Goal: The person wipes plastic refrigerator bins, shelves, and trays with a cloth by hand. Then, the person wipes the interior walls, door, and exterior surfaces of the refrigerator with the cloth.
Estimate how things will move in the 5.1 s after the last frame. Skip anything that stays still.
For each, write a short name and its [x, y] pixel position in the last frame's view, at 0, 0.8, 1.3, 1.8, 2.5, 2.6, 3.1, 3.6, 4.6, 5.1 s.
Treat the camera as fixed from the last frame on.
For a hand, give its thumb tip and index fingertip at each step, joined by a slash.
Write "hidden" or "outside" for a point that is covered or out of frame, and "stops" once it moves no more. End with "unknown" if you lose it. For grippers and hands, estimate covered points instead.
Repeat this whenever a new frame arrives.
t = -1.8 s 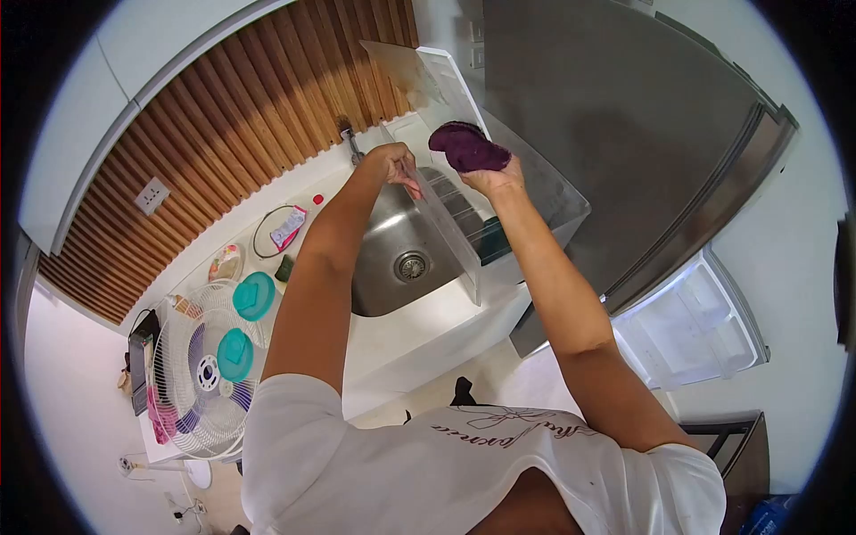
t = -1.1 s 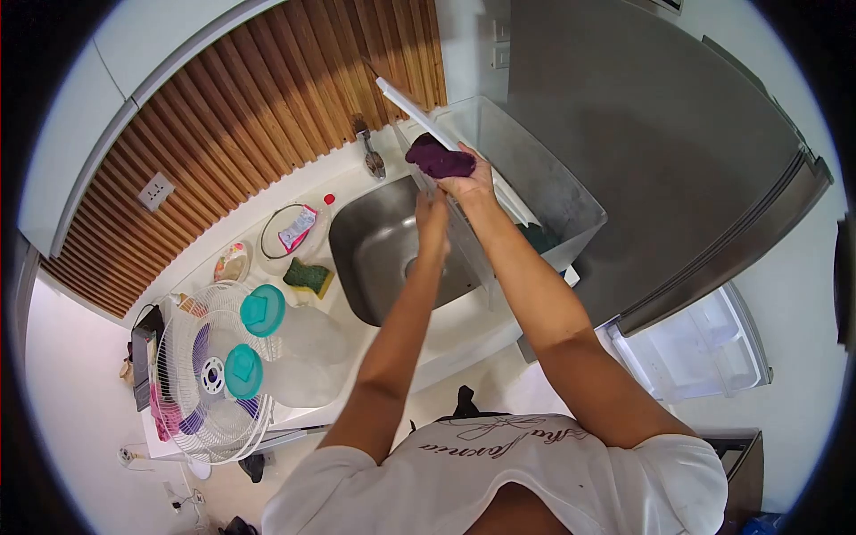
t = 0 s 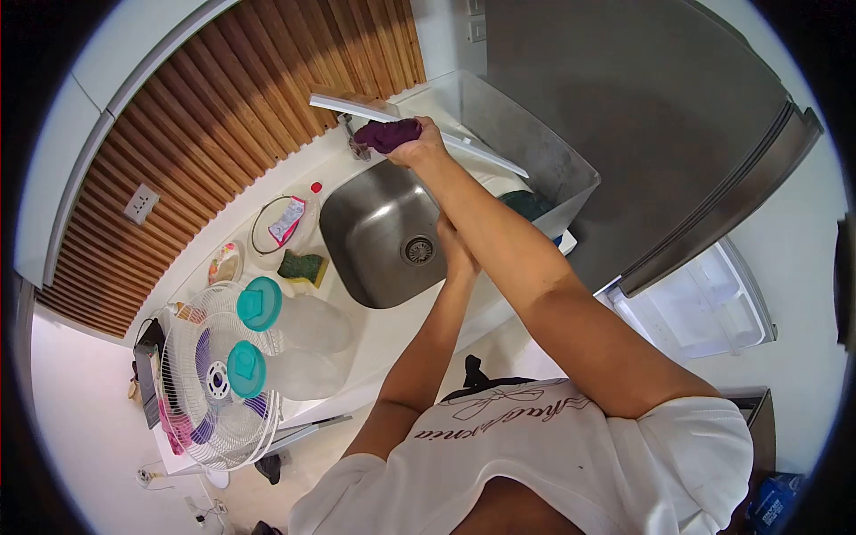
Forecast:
purple cloth: [387, 135] [380, 143] [380, 166] [511, 235] [616, 362] [644, 378] [727, 429] [728, 387] [756, 314] [753, 319]
glass shelf with white trim: [417, 131] [420, 129] [429, 135] [464, 141] stops
left hand: [468, 198]/[463, 192] [479, 188]/[473, 178] [471, 184]/[472, 175] [451, 202]/[437, 182] [614, 349]/[611, 325] [639, 367]/[636, 347] [736, 412]/[738, 405] [728, 335]/[726, 331] [730, 288]/[730, 279] [751, 297]/[745, 293]
right hand: [412, 110]/[401, 112] [425, 111]/[393, 121] [414, 115]/[380, 135] [534, 183]/[498, 188] [632, 335]/[627, 316] [659, 362]/[659, 342] [739, 415]/[730, 410] [740, 380]/[738, 373] [756, 312]/[759, 306] [756, 313]/[755, 307]

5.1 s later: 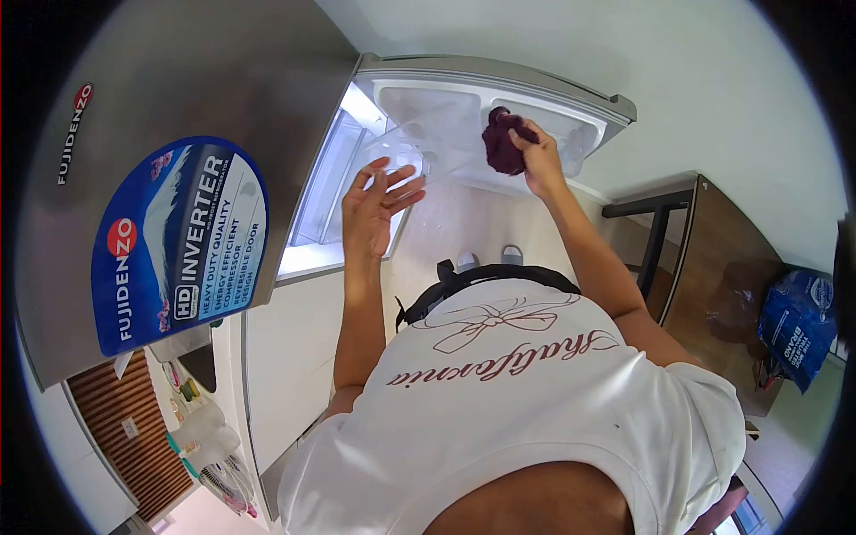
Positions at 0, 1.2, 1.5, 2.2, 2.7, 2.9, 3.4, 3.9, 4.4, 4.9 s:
purple cloth: [506, 142] [535, 160] [535, 147] [508, 187] [537, 188] [551, 179] [565, 187] [634, 200] [619, 254] [644, 314]
clear plastic egg tray: [399, 155] [494, 148] [497, 173] [488, 220] [502, 188] [500, 163] [520, 140] [569, 157] [637, 211] [704, 295]
left hand: [388, 167]/[392, 159] [424, 116]/[433, 128] [427, 131]/[434, 136] [433, 162]/[444, 167] [440, 130]/[452, 138] [437, 120]/[449, 130] [458, 117]/[469, 125] [523, 163]/[527, 160] [601, 214]/[597, 211] [689, 288]/[688, 286]
right hand: [505, 128]/[498, 118] [558, 143]/[530, 119] [540, 136]/[524, 112] [502, 168]/[480, 154] [537, 162]/[514, 153] [568, 155]/[543, 140] [577, 171]/[569, 147] [647, 183]/[650, 169] [633, 239]/[638, 232] [663, 302]/[660, 296]

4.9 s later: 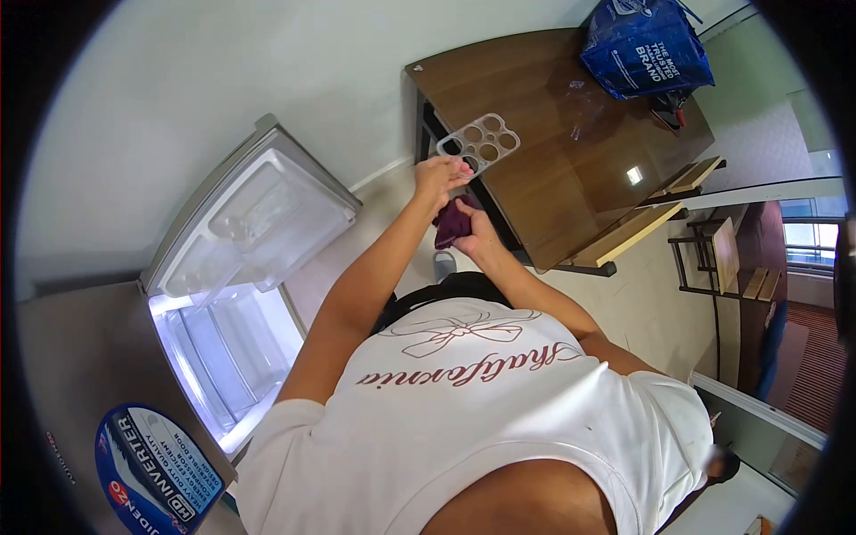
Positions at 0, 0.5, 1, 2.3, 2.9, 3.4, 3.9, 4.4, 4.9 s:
purple cloth: [452, 222] [473, 223] [450, 218] [201, 291] [188, 265] [208, 253] [138, 269] [180, 252] [197, 280]
clear plastic egg tray: [477, 144] [515, 153] stops
clear plastic door bin: [205, 265] [205, 265] [205, 265] [206, 272] [210, 273] [206, 295] [167, 289] [149, 286] [160, 323]
left hand: [458, 158]/[459, 157] [499, 156]/[495, 165] [454, 150]/[443, 161] [193, 299]/[200, 289] [210, 275]/[217, 276] [210, 296]/[211, 297] [158, 283]/[153, 275] [139, 290]/[133, 291] [136, 359]/[125, 316]
right hand: [456, 194]/[449, 194] [470, 194]/[463, 191] [446, 185]/[433, 190] [205, 292]/[205, 287] [198, 268]/[171, 240] [211, 247]/[187, 219] [129, 244]/[132, 263] [166, 242]/[168, 247] [187, 288]/[185, 282]

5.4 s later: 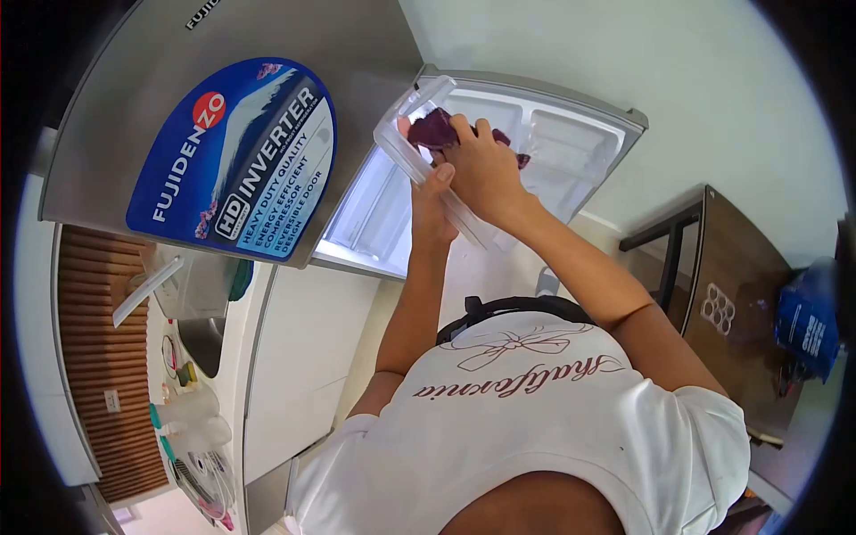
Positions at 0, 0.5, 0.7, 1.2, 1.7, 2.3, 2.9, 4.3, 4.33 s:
purple cloth: [448, 135] [436, 179] [456, 228] [541, 223] [530, 212] [549, 215] [481, 156] [489, 192] [491, 195]
clear plastic door bin: [445, 166] [435, 210] [422, 197] [412, 163] [409, 162] [414, 164] [468, 188] [460, 162] [460, 161]
left hand: [454, 170]/[415, 126] [386, 205]/[424, 143] [390, 198]/[419, 118] [397, 157]/[382, 91] [392, 157]/[377, 93] [375, 156]/[381, 89] [452, 161]/[466, 143] [472, 155]/[458, 78] [471, 155]/[455, 77]
right hand: [444, 151]/[454, 131] [430, 217]/[416, 202] [454, 257]/[445, 254] [536, 232]/[542, 219] [535, 161]/[538, 169] [590, 183]/[559, 163] [452, 178]/[444, 160] [500, 222]/[492, 217] [502, 222]/[493, 217]

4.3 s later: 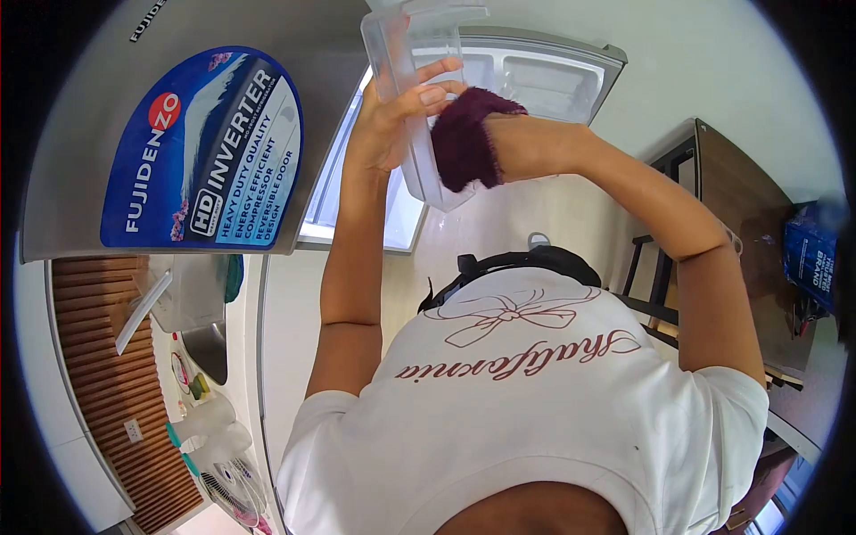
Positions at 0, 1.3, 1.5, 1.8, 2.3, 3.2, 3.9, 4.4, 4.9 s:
purple cloth: [467, 136] [474, 152] [501, 148] [527, 157] [478, 139] [490, 122] [482, 112] [466, 87] [475, 153]
clear plastic door bin: [425, 104] [410, 99] [380, 93] [354, 77] [387, 76] [395, 92] [435, 106] [455, 120] [444, 96]
left hand: [433, 91]/[406, 22] [432, 78]/[389, 20] [387, 80]/[333, 13] [354, 105]/[260, 25] [460, 130]/[306, 37] [345, 100]/[329, 37] [399, 77]/[376, 59] [417, 84]/[397, 66] [408, 63]/[379, 36]
right hand: [483, 163]/[473, 160] [473, 186]/[478, 168] [480, 174]/[488, 154] [504, 149]/[504, 139] [443, 131]/[453, 129] [512, 84]/[486, 78] [466, 133]/[450, 114] [448, 109]/[444, 99] [494, 170]/[491, 167]

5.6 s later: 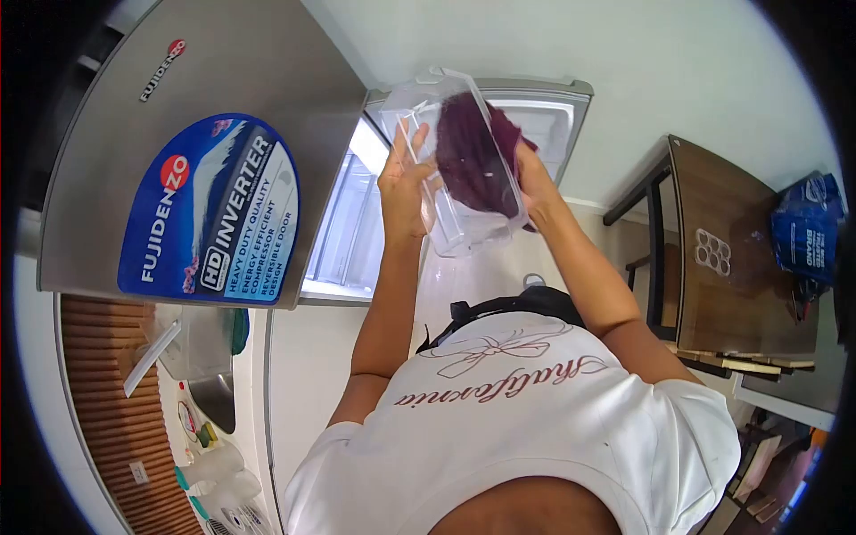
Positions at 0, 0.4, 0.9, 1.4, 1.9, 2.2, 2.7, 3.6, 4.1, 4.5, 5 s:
purple cloth: [479, 154] [457, 142] [467, 224] [479, 208] [490, 243] [470, 219] [440, 137] [459, 188] [428, 172] [456, 133] [466, 165]
clear plastic door bin: [453, 162] [444, 160] [424, 152] [429, 158] [430, 230] [418, 232] [432, 243] [454, 232] [445, 231] [446, 229] [437, 230]
left hand: [425, 162]/[398, 120] [424, 159]/[395, 106] [406, 151]/[370, 111] [397, 164]/[368, 121] [420, 225]/[395, 218] [402, 233]/[387, 237] [422, 245]/[410, 251] [445, 234]/[437, 231] [437, 234]/[428, 231] [438, 232]/[430, 228] [429, 234]/[421, 231]
right hand: [508, 120]/[482, 115] [489, 91]/[446, 102] [479, 171]/[456, 178] [470, 183]/[463, 185] [477, 233]/[485, 232] [466, 200]/[467, 196] [439, 153]/[431, 137] [459, 192]/[451, 189] [421, 156]/[425, 147] [442, 133]/[449, 121] [461, 169]/[453, 159]

